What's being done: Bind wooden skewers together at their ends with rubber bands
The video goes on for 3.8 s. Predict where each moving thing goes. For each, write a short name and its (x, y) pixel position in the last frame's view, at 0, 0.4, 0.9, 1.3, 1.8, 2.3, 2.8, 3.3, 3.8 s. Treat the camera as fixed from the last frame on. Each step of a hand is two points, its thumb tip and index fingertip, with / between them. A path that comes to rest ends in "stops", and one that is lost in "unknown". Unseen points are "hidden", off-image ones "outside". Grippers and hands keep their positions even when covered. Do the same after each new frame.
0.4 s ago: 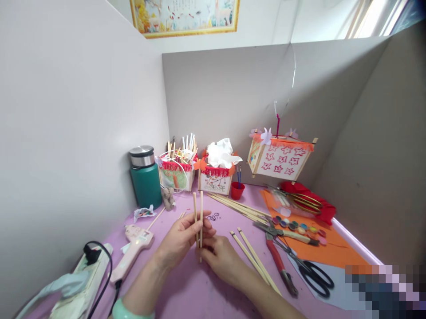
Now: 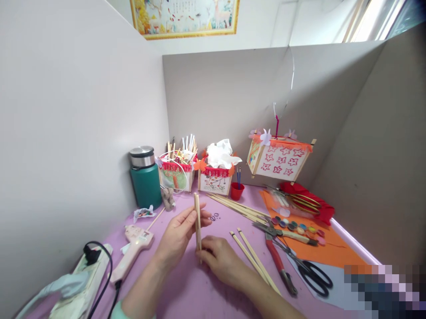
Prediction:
left hand: (198, 211)/(205, 205) (195, 215)/(200, 212) (196, 216)/(200, 216) (200, 223)/(197, 233) unknown
right hand: (201, 255)/(203, 263) (194, 255)/(196, 263) (196, 249)/(200, 258) (198, 242)/(205, 252) (201, 243)/(204, 251) (198, 255)/(196, 258) (198, 253)/(198, 262) (198, 256)/(199, 264) (200, 252)/(202, 260)

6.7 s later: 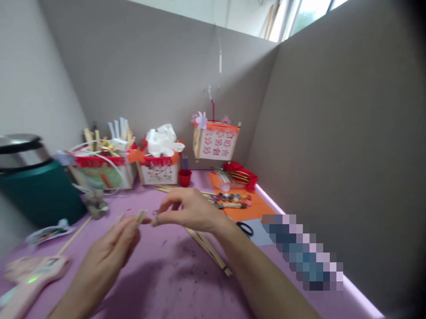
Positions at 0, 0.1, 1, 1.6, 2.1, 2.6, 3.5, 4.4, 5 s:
pair of wooden skewers: hidden hidden (144, 219) (104, 266) (142, 221) (149, 226) (125, 217) (128, 219) (116, 244)
small dark rubber band: (154, 217) (156, 221) (146, 222) (129, 214) (144, 219) (151, 220) (128, 218) (130, 217) (99, 216)
right hand: (151, 224)/(158, 218) (153, 231)/(158, 215) (152, 222)/(155, 221) (138, 214)/(137, 221) (146, 218)/(153, 222) (152, 213)/(155, 219) (134, 221)/(138, 225) (136, 219)/(140, 224) (118, 256)/(118, 278)

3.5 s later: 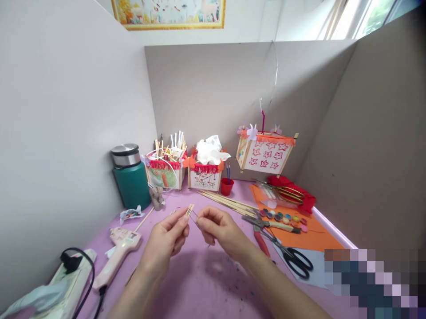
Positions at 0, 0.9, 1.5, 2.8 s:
pair of wooden skewers: (188, 214) (194, 217) (184, 236) (189, 237)
small dark rubber band: (192, 215) (195, 215) (173, 209) (181, 212)
left hand: (190, 217)/(190, 207) (194, 221)/(196, 223) (174, 210)/(174, 202) (187, 215)/(193, 214)
right hand: (200, 219)/(201, 224) (200, 218)/(201, 223) (184, 247)/(182, 266) (193, 245)/(189, 268)

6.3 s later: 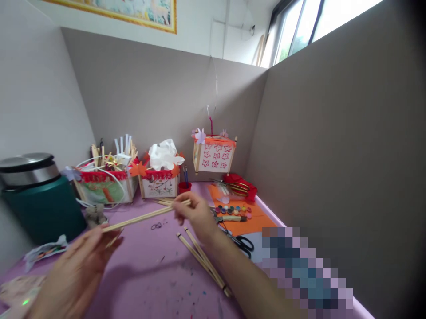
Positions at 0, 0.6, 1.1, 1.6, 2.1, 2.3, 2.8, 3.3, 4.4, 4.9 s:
pair of wooden skewers: (146, 215) (149, 263) (140, 270) (125, 288) (118, 296) (118, 294) (109, 295) (102, 301) (145, 247) (129, 241)
small dark rubber band: hidden hidden hidden hidden (155, 226) (157, 220) (138, 243) (134, 243) (148, 248) (137, 236)
left hand: (116, 233)/(116, 231) (156, 243)/(165, 250) (151, 241)/(152, 262) (146, 240)/(147, 251) (137, 239)/(143, 244) (138, 237)/(145, 244) (139, 237)/(139, 245) (133, 239)/(128, 253) (145, 243)/(151, 258) (133, 238)/(140, 232)
right hand: (171, 206)/(174, 207) (156, 221)/(157, 229) (149, 235)/(140, 234) (163, 223)/(158, 225) (159, 225)/(157, 226) (159, 222)/(157, 225) (140, 245)/(143, 248) (150, 228)/(148, 236) (150, 249)/(146, 247) (140, 233)/(142, 233)

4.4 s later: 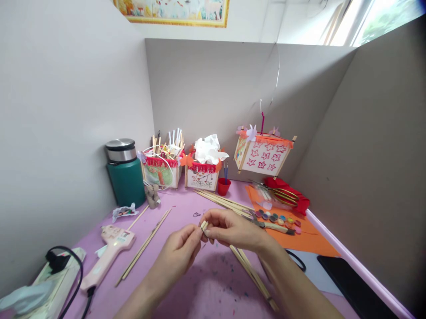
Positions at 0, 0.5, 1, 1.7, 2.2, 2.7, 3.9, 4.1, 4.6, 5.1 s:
pair of wooden skewers: (201, 230) (188, 221) (189, 223) (185, 220) (183, 244) (177, 231) (186, 227) (190, 226) (181, 243) (186, 236)
small dark rubber band: hidden hidden hidden hidden (134, 283) (151, 314) (152, 313) (152, 312) (153, 308) (151, 316)
small dark rubber band: (204, 232) (194, 218) (193, 219) (191, 219) (202, 228) (187, 213) (195, 216) (195, 219) stops
left hand: (202, 227)/(204, 242) (193, 220)/(194, 216) (195, 224)/(197, 223) (190, 221)/(193, 215) (203, 236)/(206, 228) (186, 218)/(187, 208) (194, 222)/(195, 215) (197, 223)/(197, 227) (189, 220)/(193, 229) (192, 223)/(197, 223)
right hand: (206, 234)/(202, 231) (199, 217)/(198, 217) (193, 229)/(190, 234) (197, 226)/(198, 231) (206, 228)/(210, 229) (202, 211)/(200, 212) (203, 214)/(204, 214) (196, 218)/(197, 219) (195, 220)/(189, 215) (197, 223)/(188, 216)

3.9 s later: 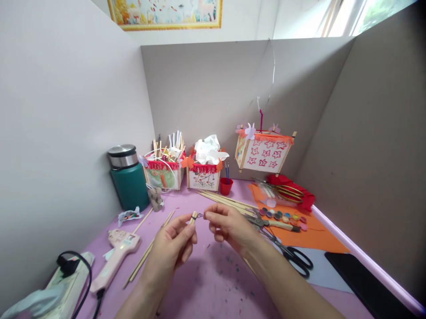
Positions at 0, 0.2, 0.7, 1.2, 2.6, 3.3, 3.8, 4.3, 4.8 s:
pair of wooden skewers: (188, 228) (192, 227) (183, 244) (188, 236) (186, 233) (193, 238) (199, 226) (197, 222) (198, 221)
banded skewer bundle: (251, 268) (251, 268) (251, 268) (251, 268) (251, 268) (222, 231) (209, 229) (201, 224) (201, 223)
banded skewer bundle: (256, 267) (256, 267) (256, 267) (256, 267) (256, 267) (226, 229) (215, 228) (207, 223) (213, 226)
small dark rubber band: (158, 313) (158, 311) (158, 307) (157, 315) (214, 259) (207, 271) (200, 252) stops
small dark rubber band: (196, 217) (196, 220) (193, 220) (195, 222) (158, 207) (181, 206) (198, 200) (196, 195) (197, 194)
left hand: (195, 222)/(196, 215) (199, 223)/(199, 227) (190, 221)/(195, 230) (193, 224)/(199, 224) (167, 209)/(165, 209) (189, 212)/(189, 204) (202, 206)/(200, 195) (199, 201)/(198, 191) (204, 204)/(207, 202)
right hand: (204, 214)/(205, 215) (197, 219)/(199, 220) (196, 220)/(190, 216) (198, 223)/(189, 217) (222, 234)/(228, 241) (217, 213)/(216, 217) (208, 215)/(210, 222) (204, 230)/(200, 231) (211, 233)/(209, 234)

